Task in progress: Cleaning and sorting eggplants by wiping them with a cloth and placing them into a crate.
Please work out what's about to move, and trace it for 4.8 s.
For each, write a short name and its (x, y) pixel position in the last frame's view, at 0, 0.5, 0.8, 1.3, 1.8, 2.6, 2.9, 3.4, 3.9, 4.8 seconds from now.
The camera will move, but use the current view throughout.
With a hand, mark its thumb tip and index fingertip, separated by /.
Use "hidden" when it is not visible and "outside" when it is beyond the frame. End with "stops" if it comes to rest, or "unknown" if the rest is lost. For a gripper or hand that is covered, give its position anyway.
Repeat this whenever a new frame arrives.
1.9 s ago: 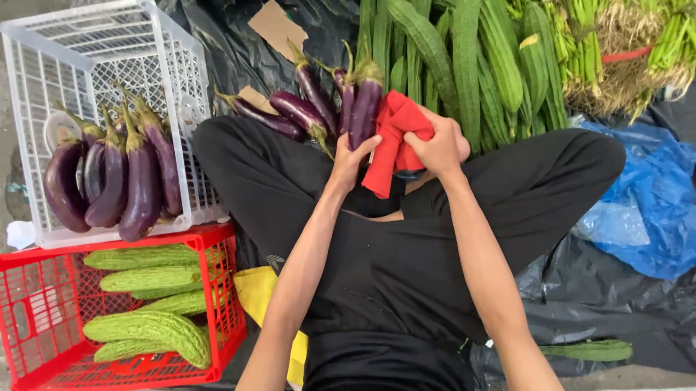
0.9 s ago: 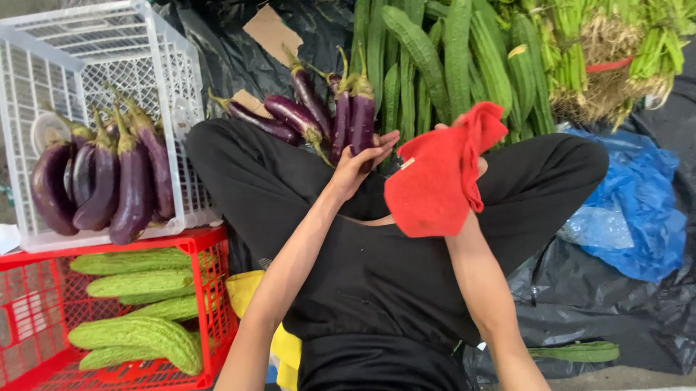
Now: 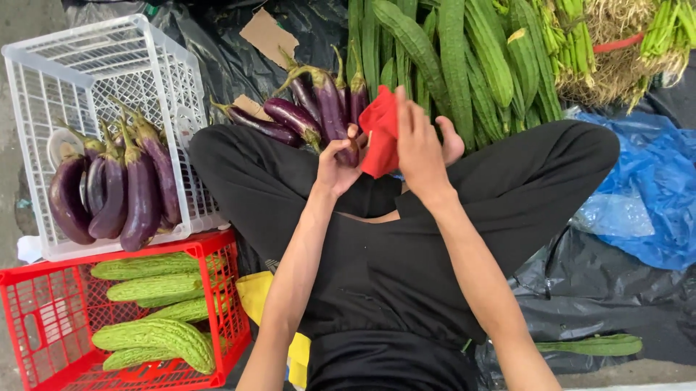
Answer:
red cloth: (380, 130) (376, 137) (384, 132) (394, 123) (389, 135) (365, 126) (369, 123) (391, 106) (363, 124) (358, 142)
purple eggplant with curved stem: (333, 115) (327, 116) (333, 115) (327, 117) (336, 114) (368, 117) (366, 119) (365, 123) (350, 115) (360, 115)
left hand: (350, 138)/(351, 134) (345, 136)/(350, 131) (352, 145)/(352, 133) (347, 140)/(347, 132) (357, 143)/(354, 132) (337, 116)/(359, 145) (349, 117)/(363, 137) (346, 118)/(364, 133) (333, 109)/(352, 125) (341, 119)/(356, 120)
right hand: (411, 135)/(400, 88) (388, 156)/(394, 107) (383, 146)/(387, 117) (400, 132)/(398, 101) (383, 143)/(384, 118) (360, 141)/(356, 119) (352, 130)/(357, 110) (381, 114)/(383, 89) (360, 131)/(358, 109) (346, 155)/(346, 139)

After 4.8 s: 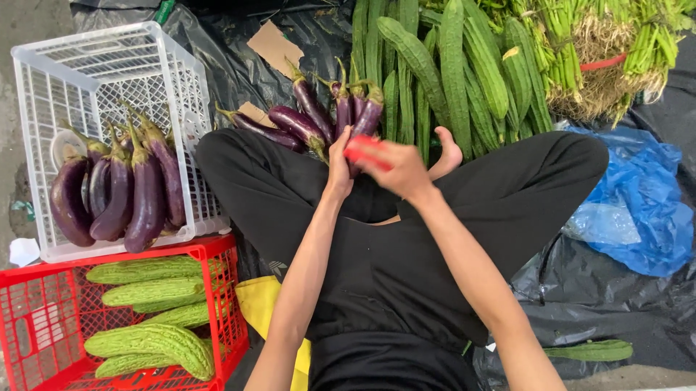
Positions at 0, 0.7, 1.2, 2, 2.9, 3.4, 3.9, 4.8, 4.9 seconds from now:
red cloth: (364, 152) (359, 170) (382, 139) (375, 144) (396, 124) (358, 152) (394, 126) (401, 119) (403, 120)
purple eggplant with curved stem: (365, 127) (364, 135) (365, 152) (351, 135) (379, 152) (374, 134) (377, 154) (381, 156) (382, 156)
left hand: (347, 130)/(361, 132) (346, 134)/(358, 136) (345, 129)/(372, 140) (334, 126)/(358, 140) (369, 147)/(382, 143) (330, 136)/(366, 136) (356, 143)/(384, 151) (347, 140)/(391, 146) (349, 139)/(391, 145)
right hand: (353, 164)/(353, 149) (347, 179)/(345, 165) (368, 151)/(374, 134) (365, 152)/(368, 128) (393, 136)/(402, 121) (357, 165)/(356, 149) (387, 135)/(397, 115) (401, 127)/(407, 106) (403, 127)/(409, 107)

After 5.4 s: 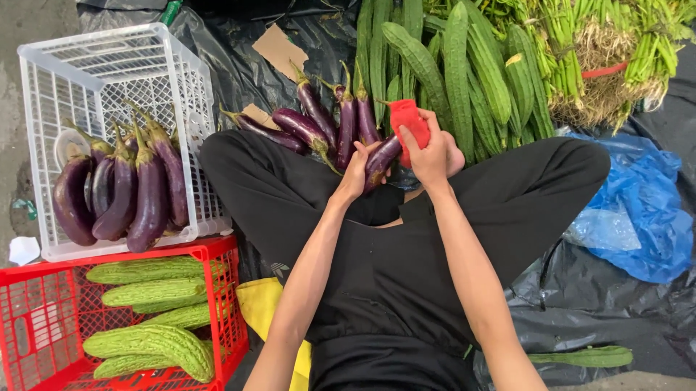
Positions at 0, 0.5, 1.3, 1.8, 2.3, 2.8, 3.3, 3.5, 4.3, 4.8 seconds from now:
red cloth: (408, 125) (424, 117) (361, 161) (398, 130) (400, 131) (403, 133) (422, 133) (433, 129) (422, 129) (430, 128)
purple eggplant with curved stem: (383, 157) (386, 151) (370, 135) (377, 157) (376, 157) (378, 159) (387, 159) (390, 161) (384, 162) (387, 157)
left hand: (356, 138)/(395, 147) (350, 134)/(399, 140) (321, 133)/(369, 128) (342, 137)/(384, 133) (342, 136)/(386, 130) (342, 138)/(384, 134) (358, 142)/(399, 141) (358, 142)/(402, 144) (352, 142)/(394, 140) (345, 142)/(397, 142)
right hand: (398, 129)/(409, 113) (415, 116)/(440, 106) (350, 179)/(362, 156) (391, 133)/(406, 116) (388, 136)/(410, 120) (382, 141)/(415, 118) (405, 130)/(409, 126) (421, 123)/(419, 113) (384, 133)/(403, 121) (417, 121)/(417, 115)

